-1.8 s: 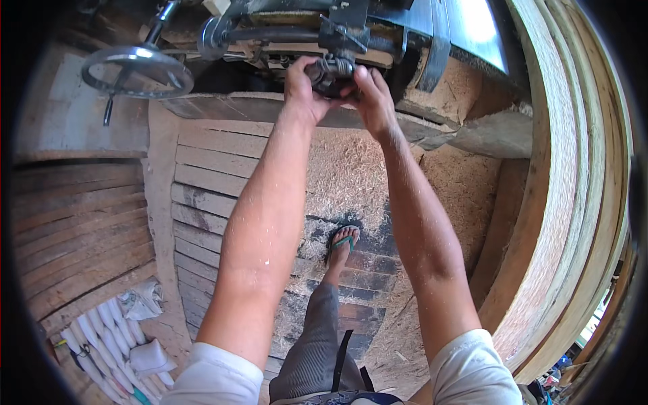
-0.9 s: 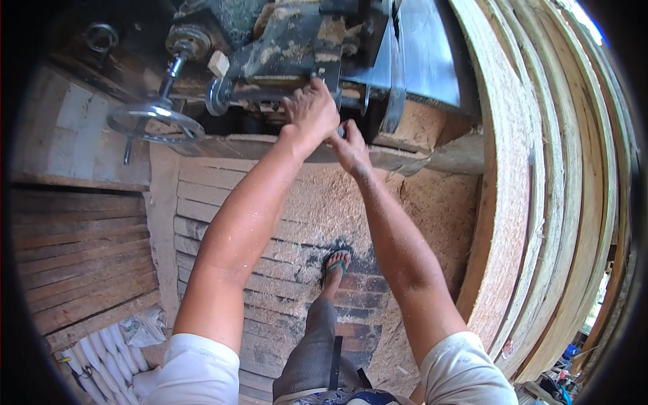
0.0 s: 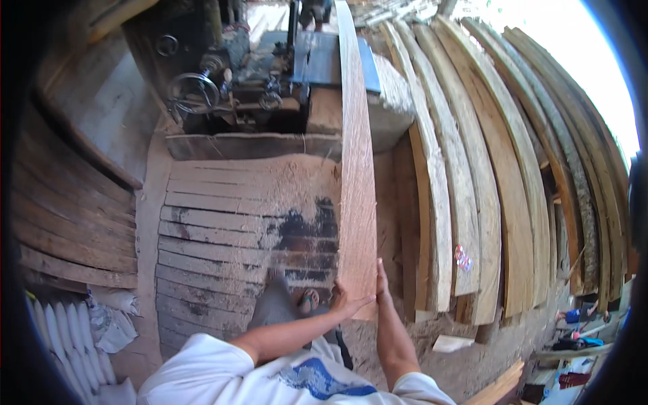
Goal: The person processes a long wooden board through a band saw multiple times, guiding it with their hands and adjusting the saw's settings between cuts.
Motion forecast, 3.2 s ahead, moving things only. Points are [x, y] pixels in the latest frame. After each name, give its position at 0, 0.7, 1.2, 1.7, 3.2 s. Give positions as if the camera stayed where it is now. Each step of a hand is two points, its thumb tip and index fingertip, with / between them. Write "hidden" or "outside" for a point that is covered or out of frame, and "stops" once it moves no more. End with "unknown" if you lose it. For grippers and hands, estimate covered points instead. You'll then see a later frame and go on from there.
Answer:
long wooden board: [356, 162] [325, 253] [331, 380] outside outside
left hand: [376, 300]/[343, 277] [332, 394]/[321, 371] outside outside outside
right hand: [379, 261]/[359, 262] [334, 372]/[347, 371] outside outside outside

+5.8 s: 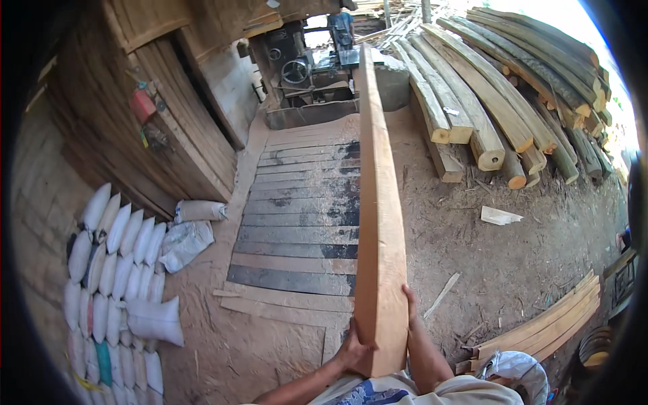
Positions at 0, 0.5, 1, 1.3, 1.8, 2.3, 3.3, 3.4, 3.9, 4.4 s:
long wooden board: [380, 202] [382, 156] [376, 144] [377, 134] [379, 101] [383, 94] [362, 58] stops
left hand: [381, 346]/[360, 315] [386, 274]/[388, 270] [381, 250]/[382, 246] [379, 257]/[379, 251] [393, 169]/[390, 175] [349, 131]/[345, 139] [335, 62]/[336, 66] [329, 68]/[330, 71] [329, 77]/[331, 80] [336, 74]/[335, 71]
right hand: [408, 286]/[384, 286] [405, 231]/[392, 240] [395, 186]/[385, 195] [395, 190]/[387, 200] [410, 149]/[398, 158] [416, 141]/[407, 150] [344, 78]/[343, 82] [343, 80]/[340, 84] [335, 75]/[341, 80] [335, 78]/[342, 81]

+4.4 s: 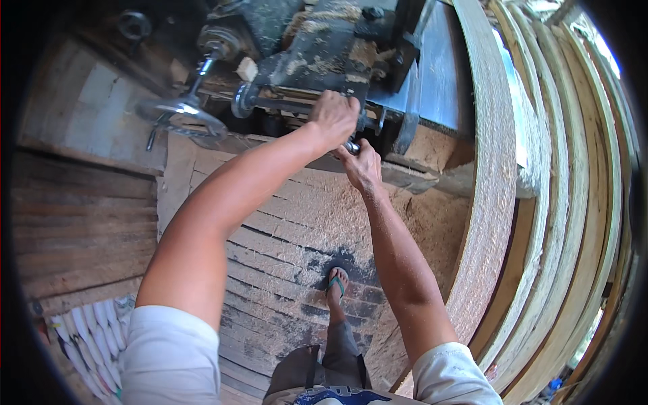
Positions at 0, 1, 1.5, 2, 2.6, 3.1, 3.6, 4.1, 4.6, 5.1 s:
long wooden board: [494, 177] [402, 389] outside outside outside outside outside outside outside outside
right hand: [335, 146]/[356, 151] outside/[381, 403] outside outside outside outside outside outside outside outside

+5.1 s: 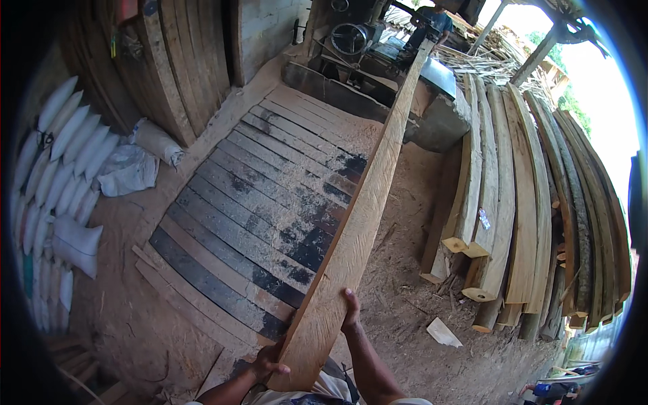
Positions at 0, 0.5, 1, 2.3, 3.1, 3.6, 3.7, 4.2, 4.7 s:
long wooden board: [370, 202] [403, 117] [416, 79] [425, 41] [426, 50] [429, 44] stops
left hand: [286, 372]/[291, 339] [327, 286]/[329, 260] [365, 207]/[359, 197] [408, 86]/[402, 90] [411, 87]/[409, 93] [398, 83]/[392, 80] [403, 78]/[398, 78] [396, 82]/[383, 80] [435, 85]/[421, 80]
right hand: [348, 292]/[335, 284] [378, 212]/[362, 214] [400, 155]/[387, 162] [422, 102]/[411, 105] [433, 84]/[431, 89] [441, 121]/[438, 124] [446, 130]/[443, 134] [447, 156]/[444, 160] [439, 183]/[436, 186]

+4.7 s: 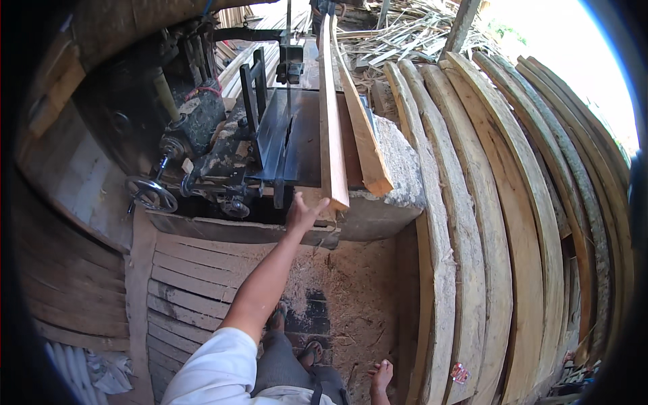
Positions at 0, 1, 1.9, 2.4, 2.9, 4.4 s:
long wooden board: [330, 116] [307, 356] outside outside outside outside
left hand: [327, 203]/[299, 192] outside unknown
right hand: [385, 362]/[382, 361] outside unknown

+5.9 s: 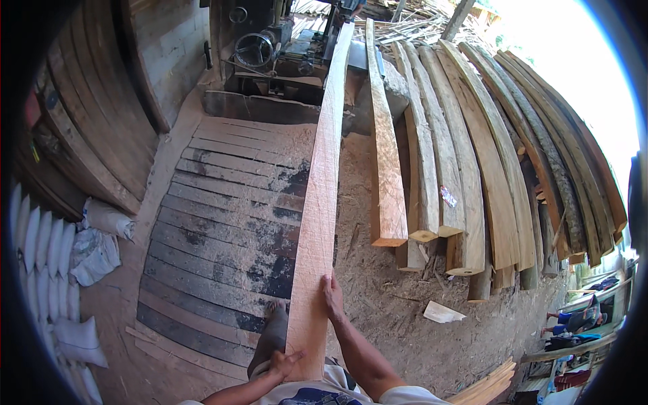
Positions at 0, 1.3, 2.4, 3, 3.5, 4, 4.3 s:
long wooden board: [320, 197] [334, 94] [339, 64] [339, 58] [339, 52] [339, 52] [341, 82]
left hand: [302, 353]/[291, 364] [327, 160]/[319, 171] [323, 80]/[315, 87] [276, 110]/[267, 115] [294, 102]/[283, 107] [328, 76]/[321, 87] [333, 129]/[327, 142]
right hand: [326, 275]/[327, 268] [340, 114]/[339, 117] [344, 76]/[346, 79] [344, 67]/[347, 65] [355, 89]/[361, 88] [333, 150]/[343, 153] [347, 166]/[346, 175]

